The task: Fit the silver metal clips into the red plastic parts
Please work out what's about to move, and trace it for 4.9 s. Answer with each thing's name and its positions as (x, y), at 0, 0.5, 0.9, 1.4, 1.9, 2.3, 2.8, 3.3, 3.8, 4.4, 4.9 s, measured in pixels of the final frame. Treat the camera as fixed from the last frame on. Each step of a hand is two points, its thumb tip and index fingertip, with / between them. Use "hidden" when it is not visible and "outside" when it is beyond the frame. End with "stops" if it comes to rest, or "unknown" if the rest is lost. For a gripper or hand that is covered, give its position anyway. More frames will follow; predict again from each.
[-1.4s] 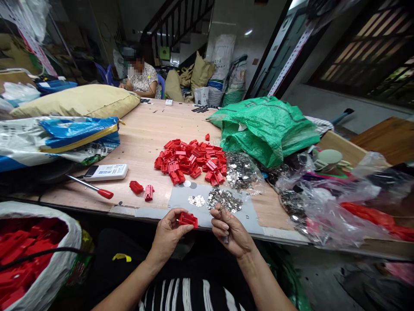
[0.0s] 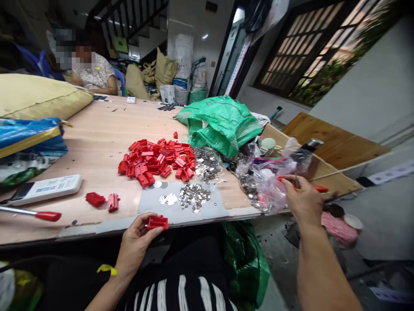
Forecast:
red plastic part: (157, 223) (158, 221) (157, 221) (158, 221) (158, 222) (159, 222) (159, 222) (157, 224) (157, 224) (160, 228) (161, 231)
thin metal hand tool: hidden hidden hidden hidden hidden hidden (185, 209) (172, 219) (173, 217) (178, 213) (178, 219)
left hand: (161, 227)/(155, 216) (162, 226)/(156, 216) (161, 225)/(156, 215) (162, 225)/(156, 214) (163, 225)/(157, 215) (164, 226)/(157, 216) (164, 226)/(160, 214) (162, 226)/(160, 214) (160, 227)/(157, 214) (164, 230)/(163, 219) (167, 237)/(165, 225)
right hand: (284, 179)/(282, 177) (195, 208)/(192, 207) (186, 205)/(184, 206) (188, 203)/(181, 203) (186, 206)/(183, 207) (189, 206)/(184, 202) (179, 208)/(178, 209) (167, 219)/(167, 223) (168, 216)/(164, 220) (163, 221)/(171, 217) (167, 229)/(170, 222)

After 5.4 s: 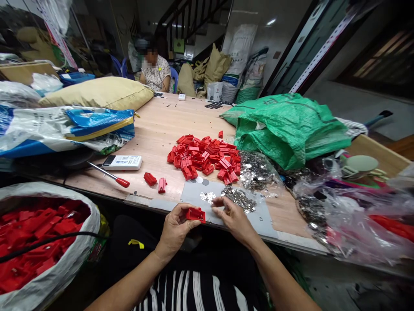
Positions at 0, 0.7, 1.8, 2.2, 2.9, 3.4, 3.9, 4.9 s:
red plastic part: (196, 215) (193, 212) (196, 213) (194, 209) (191, 205) (192, 206) (189, 205) (191, 208)
thin metal hand tool: hidden hidden hidden (215, 209) (200, 212) (198, 211) hidden hidden
left hand: (201, 221)/(195, 209) (198, 216)/(193, 206) (199, 215)/(199, 199) (197, 213)/(195, 198) (196, 213)/(199, 198) (195, 213)/(199, 199) (194, 207)/(190, 197) (187, 201)/(190, 202)
right hand: (213, 208)/(213, 205) (218, 198)/(218, 200) (201, 221)/(204, 222) (204, 214)/(204, 209) (204, 213)/(199, 214) (202, 212)/(198, 214) (206, 211)/(199, 203) (200, 212)/(192, 202)

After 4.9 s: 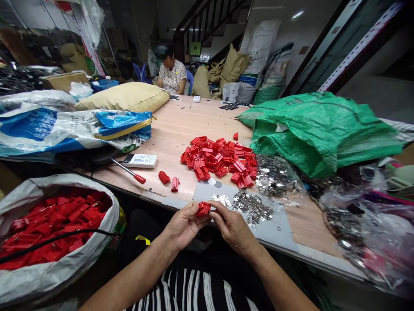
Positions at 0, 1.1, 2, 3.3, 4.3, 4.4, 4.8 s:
red plastic part: (203, 209) (181, 192) stops
red plastic part: hidden hidden (203, 212) (207, 221) (207, 225) (208, 224) (209, 231)
thin metal hand tool: hidden hidden hidden (224, 216) (225, 221) (237, 216) (226, 221)
left hand: (199, 202)/(202, 204) (188, 198)/(183, 185) (210, 218)/(206, 206) (205, 211)/(213, 203) (206, 215)/(215, 209) (205, 214)/(215, 208) (209, 220)/(216, 212)
right hand: (212, 214)/(204, 203) (213, 181)/(210, 177) (245, 216)/(245, 217) (221, 216)/(218, 216) (220, 220)/(212, 221) (223, 215)/(219, 216) (215, 225)/(219, 226)

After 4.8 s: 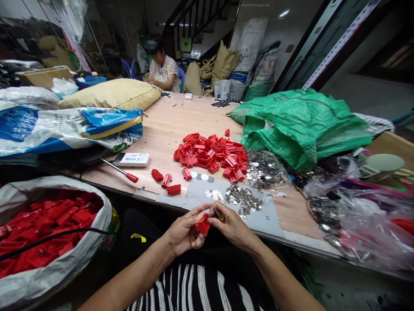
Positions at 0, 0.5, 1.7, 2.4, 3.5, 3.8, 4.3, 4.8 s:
red plastic part: (202, 225) (204, 214) (196, 207) (194, 206) stops
thin metal hand tool: (219, 213) (222, 208) hidden hidden (204, 208) (205, 210) (204, 210) (201, 210)
left hand: (203, 213)/(209, 206) (210, 221)/(208, 207) (198, 211)/(194, 199) (199, 209)/(193, 200) (198, 209)/(197, 195) (199, 210)/(200, 197) stops
right hand: (208, 218)/(212, 219) (212, 211)/(217, 213) (213, 190)/(211, 191) (205, 193)/(207, 195) (209, 210)/(201, 205) (208, 210)/(203, 209) stops

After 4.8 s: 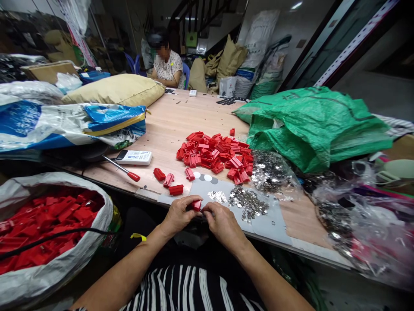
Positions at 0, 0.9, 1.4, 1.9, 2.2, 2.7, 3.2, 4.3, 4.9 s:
red plastic part: (176, 190) (176, 190) (176, 190) (176, 190) (176, 190) (174, 186) hidden (169, 181) (169, 181)
red plastic part: (196, 206) (197, 209) (197, 212) (194, 209) (188, 205) (183, 192) (182, 188) stops
red plastic part: (190, 174) (190, 174) (190, 174) (190, 174) (190, 174) (189, 173) (192, 176) (198, 208) (201, 209)
left hand: (200, 212)/(203, 199) (194, 200)/(197, 202) (195, 201)/(198, 205) (191, 199)/(196, 202) (189, 197)/(187, 198) (184, 199)/(191, 195) (185, 196)/(186, 183) (198, 204)/(198, 195) (198, 205)/(200, 196)
right hand: (207, 211)/(203, 214) (206, 213)/(198, 202) (207, 209)/(199, 208) (204, 206)/(196, 204) (203, 194)/(198, 195) (188, 179)/(191, 167) (195, 180)/(196, 178) (232, 208)/(230, 210) (231, 210)/(228, 212)

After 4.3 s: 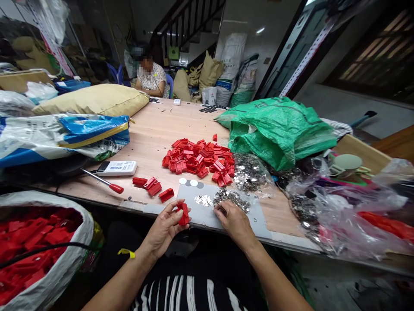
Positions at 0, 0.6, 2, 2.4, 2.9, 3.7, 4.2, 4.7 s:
red plastic part: (183, 213) (186, 214) (186, 221) (186, 224) (187, 225) (193, 234) (184, 221) (182, 218)
thin metal hand tool: hidden hidden (204, 222) (204, 222) (210, 215) (212, 233) hidden hidden
left hand: (184, 209)/(184, 200) (183, 210)/(185, 201) (192, 225)/(190, 214) (191, 226)/(190, 216) (193, 229)/(193, 219) (199, 242)/(197, 228) (189, 225)/(183, 213) (188, 222)/(182, 211)
right hand: (217, 210)/(216, 212) (217, 212)/(214, 214) (197, 221)/(194, 224) (197, 221)/(191, 224) (197, 218)/(201, 218) (202, 232)/(203, 229) (210, 202)/(209, 203) (209, 198)/(208, 200)

